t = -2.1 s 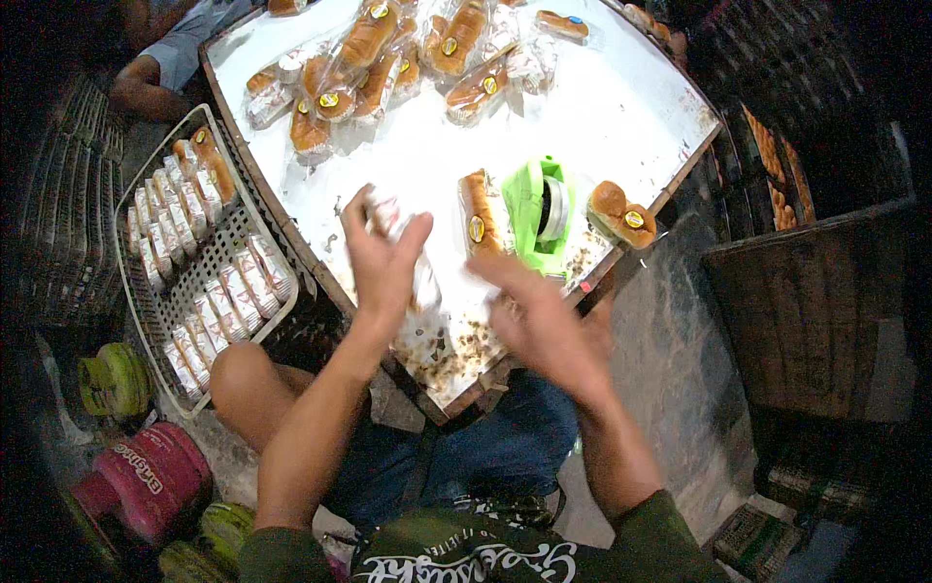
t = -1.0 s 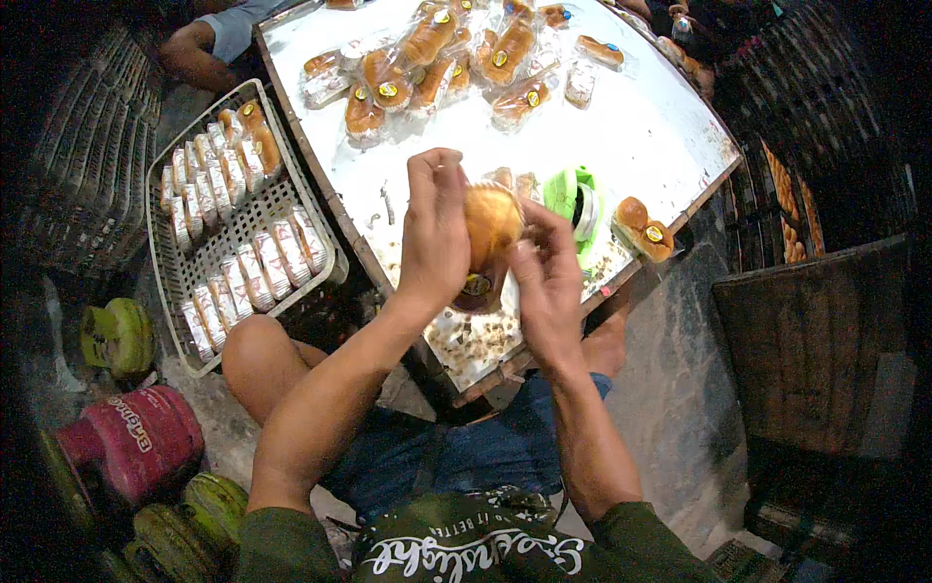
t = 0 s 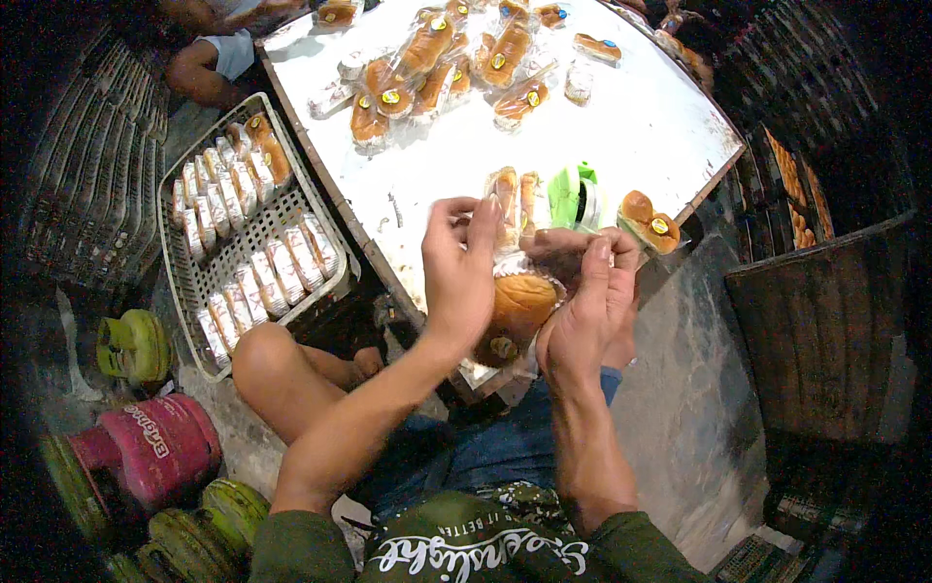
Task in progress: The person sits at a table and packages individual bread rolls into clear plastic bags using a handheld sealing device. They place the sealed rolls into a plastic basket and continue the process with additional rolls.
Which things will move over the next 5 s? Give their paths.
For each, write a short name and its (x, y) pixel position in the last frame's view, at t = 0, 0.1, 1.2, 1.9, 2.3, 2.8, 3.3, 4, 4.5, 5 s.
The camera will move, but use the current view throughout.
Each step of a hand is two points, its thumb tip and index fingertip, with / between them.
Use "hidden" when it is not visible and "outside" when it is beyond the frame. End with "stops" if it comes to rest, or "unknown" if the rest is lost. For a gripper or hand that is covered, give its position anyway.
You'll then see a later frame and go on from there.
bagged bread roll with yellow sticker: (515, 313) (522, 304) (508, 267) (483, 280) (490, 278) (462, 243) (427, 239) (218, 256) (229, 257) (229, 257)
pair of bagged bread rolls: (514, 207) (514, 207) (514, 207) (514, 207) (514, 207) (514, 207) (467, 200) (228, 184) (266, 219) (283, 211)
bagged bread roll in white liner: (211, 335) (211, 335) (211, 335) (211, 335) (211, 335) (211, 335) (211, 335) (211, 335) (197, 327) (176, 282)
left hand: (476, 211)/(476, 215) (506, 238)/(491, 220) (542, 255)/(513, 249) (479, 227)/(470, 225) (479, 227)/(471, 224) (437, 216)/(417, 197) (482, 233)/(443, 216) (227, 267)/(217, 245) (222, 331)/(213, 332) (189, 272)/(186, 251)
right hand: (605, 239)/(587, 234) (600, 238)/(584, 235) (541, 259)/(549, 248) (596, 254)/(596, 264) (499, 264)/(500, 252) (488, 261)/(481, 250) (475, 196)/(507, 175) (251, 185)/(226, 156) (277, 220)/(261, 187) (618, 306)/(639, 261)

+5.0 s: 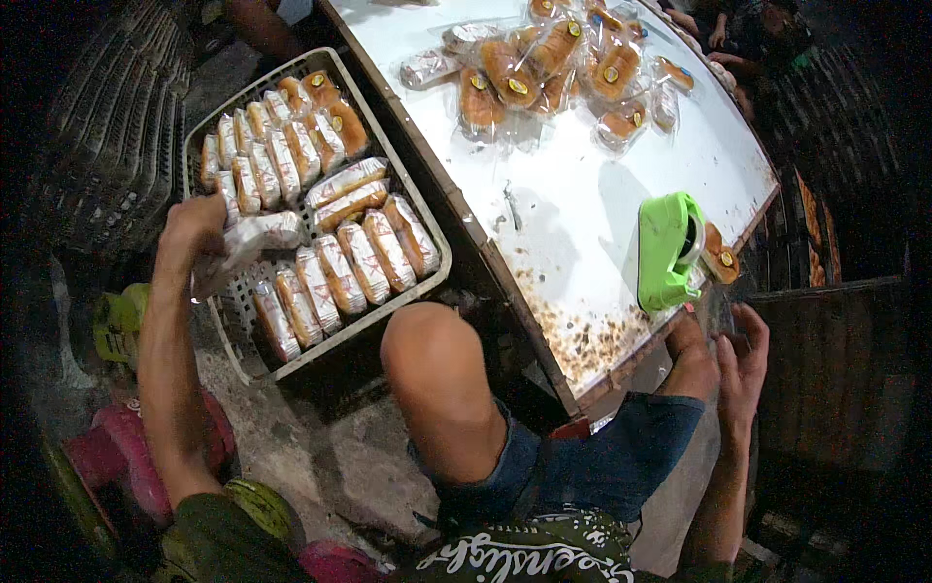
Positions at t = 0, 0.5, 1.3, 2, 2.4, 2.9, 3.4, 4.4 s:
left hand: (218, 247)/(216, 220) (254, 231)/(263, 188) (521, 280)/(499, 252) (869, 381)/(863, 363) (850, 377)/(845, 358) unknown
right hand: (721, 341)/(741, 306) (683, 380)/(709, 351) (762, 350)/(773, 349) (738, 539)/(723, 537) (767, 560)/(755, 564) outside outside outside

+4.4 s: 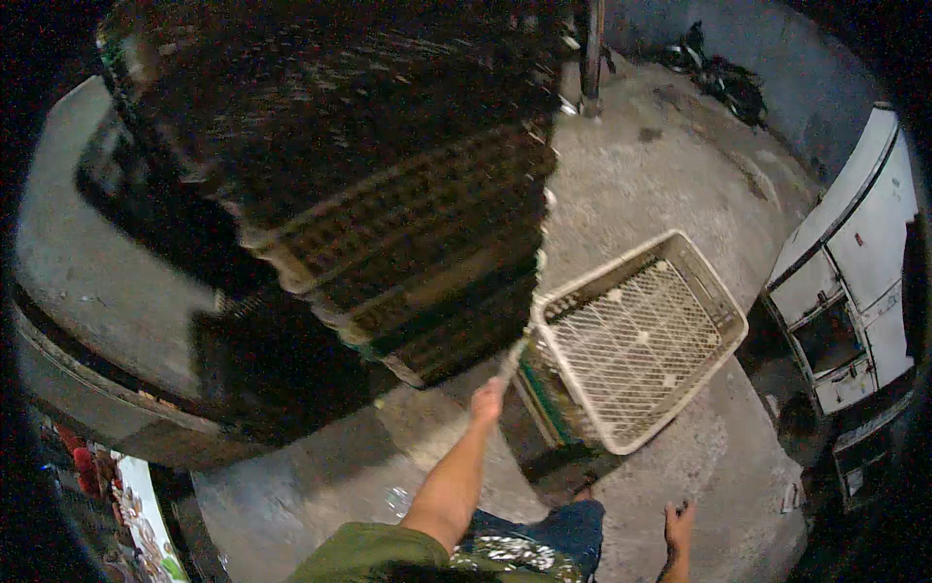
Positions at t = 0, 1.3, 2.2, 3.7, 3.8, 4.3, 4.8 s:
beige plastic basket: (641, 343) (629, 351) (639, 357) (619, 331) (624, 314) (616, 295) (602, 278)
stack of beige and green baskets: (548, 408) hidden hidden hidden (577, 416) (557, 392) (558, 378)
left hand: (471, 380)/(469, 391) (519, 438)/(526, 442) (476, 465)/(475, 472) (711, 505)/(699, 516) (712, 517)/(701, 527) (733, 533)/(719, 540) (672, 582)/outside
right hand: (658, 497)/(676, 491) (719, 367)/(735, 364) (725, 293)/(722, 297) (683, 315)/(678, 316) (675, 315)/(672, 317) (677, 305)/(670, 327) (695, 291)/(693, 300)

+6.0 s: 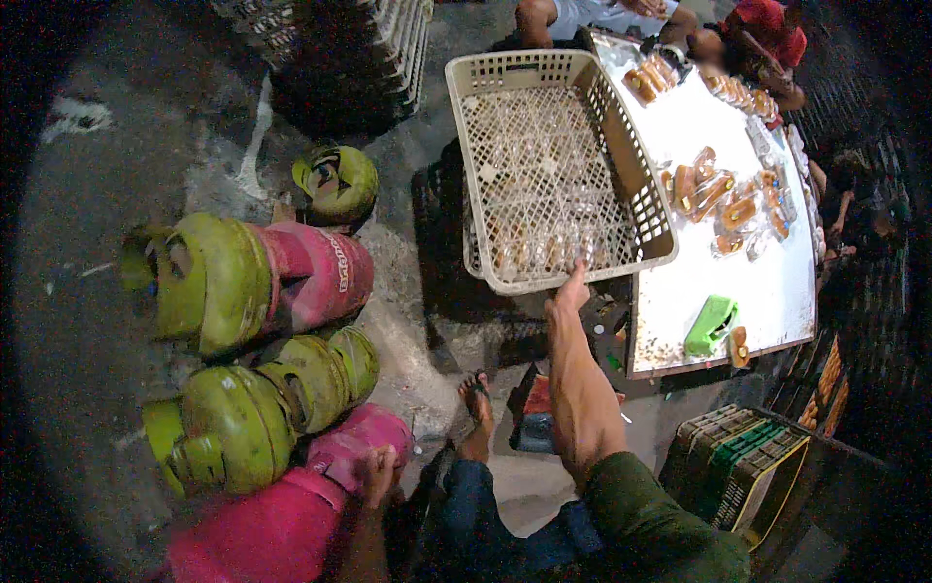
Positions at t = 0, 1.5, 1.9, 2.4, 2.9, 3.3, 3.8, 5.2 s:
beige plastic basket: (556, 168) (521, 158) (552, 167) (548, 184) stops
bagged bread roll with yellow sticker: hidden (722, 242) (722, 242) (722, 242) (722, 242) (722, 242) (722, 242) (690, 277)
left hand: (391, 449)/(393, 450) (616, 217)/(592, 188) (647, 215)/(645, 186) (612, 280)/(608, 263) (496, 392)/(486, 388) (514, 377)/(504, 375) (527, 374)/(521, 373) (681, 281)/(683, 263)
right hand: (576, 260)/(566, 270) (743, 377)/(748, 375) (736, 381)/(749, 375) (753, 381)/(767, 374) (604, 454)/(599, 458) (602, 434)/(594, 440) (615, 435)/(609, 440) (672, 284)/(688, 279)

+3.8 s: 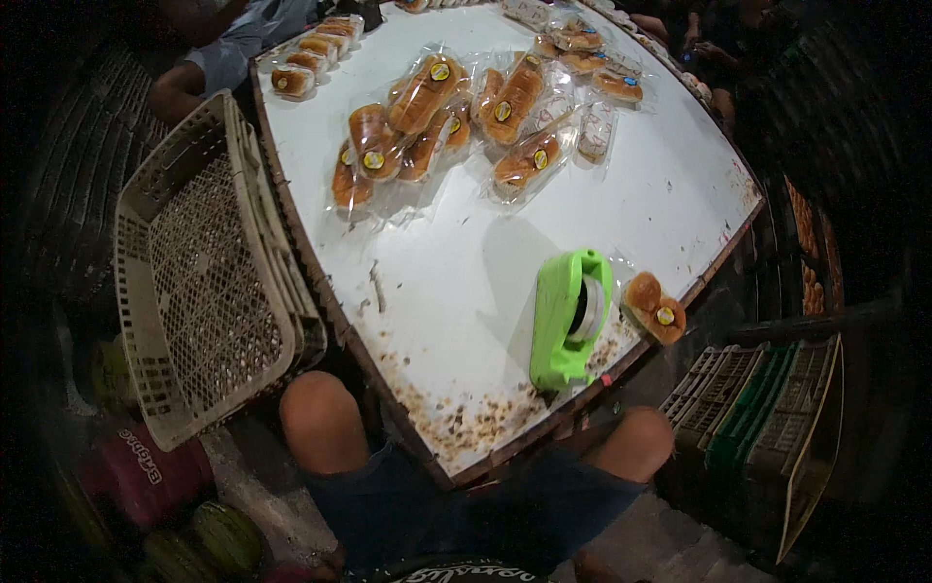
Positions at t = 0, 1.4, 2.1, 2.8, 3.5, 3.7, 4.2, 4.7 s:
bagged bread roll with yellow sticker: (527, 160) (499, 258) (485, 410) (426, 373) (482, 429) (487, 407) (453, 418) (454, 397)
left hand: (359, 509)/(359, 504) (436, 298)/(426, 259) (461, 293)/(476, 287) (389, 279)/(404, 290) (459, 366)/(449, 332) (490, 342)/(489, 344) (494, 342)/(482, 338) (461, 340)/(436, 333)
right hand: (566, 494)/(564, 498) (472, 291)/(492, 266) (517, 401)/(545, 359) (469, 354)/(477, 346) (556, 365)/(547, 358) (552, 341)/(566, 312) (492, 373)/(500, 359) (588, 356)/(600, 349)

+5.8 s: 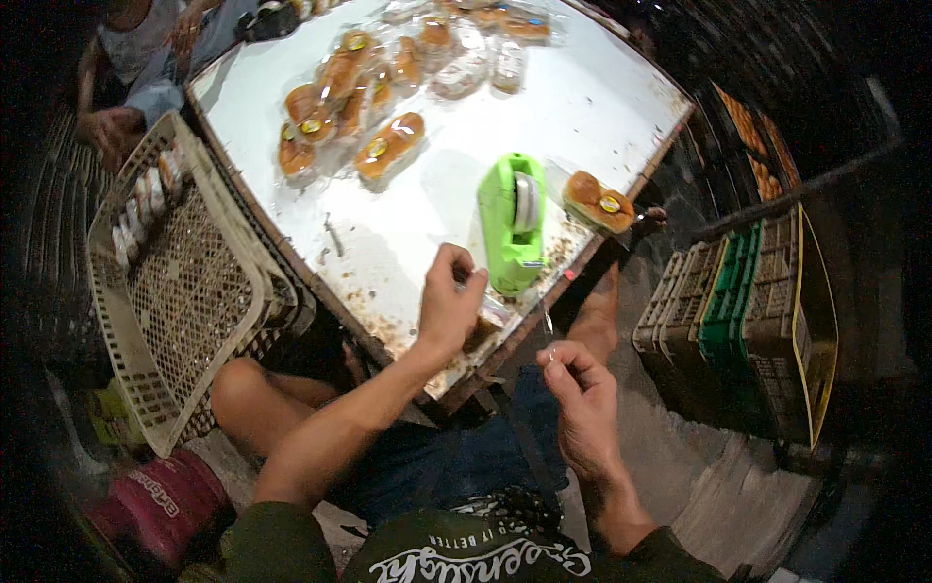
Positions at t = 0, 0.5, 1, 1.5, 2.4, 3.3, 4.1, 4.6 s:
bagged bread roll with yellow sticker: (486, 318) (549, 359) (522, 368) (447, 210) (464, 194) stops
bagged bread roll with yellow sticker: (389, 146) (389, 146) (389, 146) (389, 146) (388, 241) (491, 282) (438, 280) (443, 306)
left hand: (480, 269)/(468, 267) (525, 314)/(510, 314) (506, 314)/(493, 311) (477, 204)/(430, 185) (347, 167)/(355, 173) (464, 240)/(443, 212) (414, 202)/(408, 197) (446, 231)/(438, 211)
right hand: (542, 363)/(536, 363) (568, 348)/(579, 332) (519, 333)/(512, 330) (487, 334)/(494, 274) (392, 195)/(410, 183) (568, 204)/(553, 212) (509, 195)/(499, 205) (457, 259)/(471, 225)

